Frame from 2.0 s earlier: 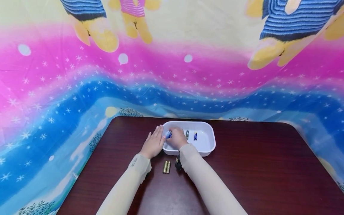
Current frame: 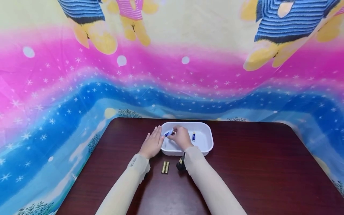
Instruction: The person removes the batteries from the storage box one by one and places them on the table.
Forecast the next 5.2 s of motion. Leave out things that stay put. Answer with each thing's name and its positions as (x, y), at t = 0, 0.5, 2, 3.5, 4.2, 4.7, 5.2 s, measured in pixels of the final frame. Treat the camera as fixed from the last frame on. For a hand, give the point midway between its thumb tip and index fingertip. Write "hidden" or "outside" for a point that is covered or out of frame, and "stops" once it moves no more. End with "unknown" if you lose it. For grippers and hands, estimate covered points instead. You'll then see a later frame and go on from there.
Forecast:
light blue battery: (170, 133) (172, 134) (175, 146) (173, 164) (172, 166) stops
right hand: (171, 134) (172, 135) (177, 148) (175, 166) (173, 168) stops

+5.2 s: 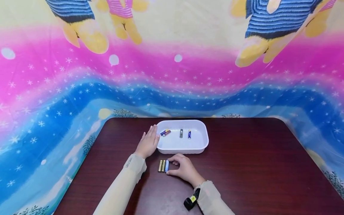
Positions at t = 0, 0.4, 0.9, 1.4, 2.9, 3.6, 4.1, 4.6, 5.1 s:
right hand: (168, 168) (168, 167) (168, 167) (168, 167) (170, 145) (169, 132) (167, 126) (165, 126) (163, 131)

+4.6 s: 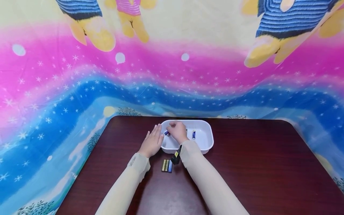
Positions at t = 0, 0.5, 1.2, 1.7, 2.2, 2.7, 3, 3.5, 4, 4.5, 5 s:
dark blue battery with gold tip: (167, 133) (166, 131) (167, 133) (167, 133) (168, 133) (168, 133) (167, 132) (168, 130) (171, 131) (173, 132) (174, 132)
right hand: (170, 126) (168, 131) (167, 134) (168, 133) (170, 136) (170, 136) (169, 136) (169, 133) (172, 132) (174, 132) (176, 133)

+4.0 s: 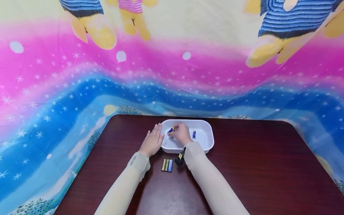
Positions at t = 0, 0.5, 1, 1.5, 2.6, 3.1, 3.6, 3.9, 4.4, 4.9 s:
dark blue battery with gold tip: (171, 130) (173, 131) (175, 132) (176, 133) (177, 144) (177, 149) (175, 155) (174, 158) (175, 162) (175, 165)
right hand: (172, 131) (175, 131) (176, 132) (177, 134) (179, 145) (179, 150) (176, 156) (176, 159) (176, 163) (176, 166)

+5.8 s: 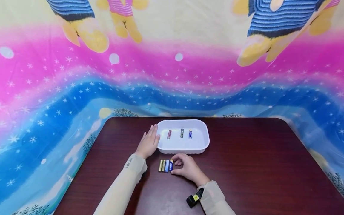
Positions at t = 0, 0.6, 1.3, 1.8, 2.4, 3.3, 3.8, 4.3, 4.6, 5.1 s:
right hand: (172, 167) (172, 168) (172, 168) (172, 167) (172, 164) (175, 149) (175, 138) (173, 134) stops

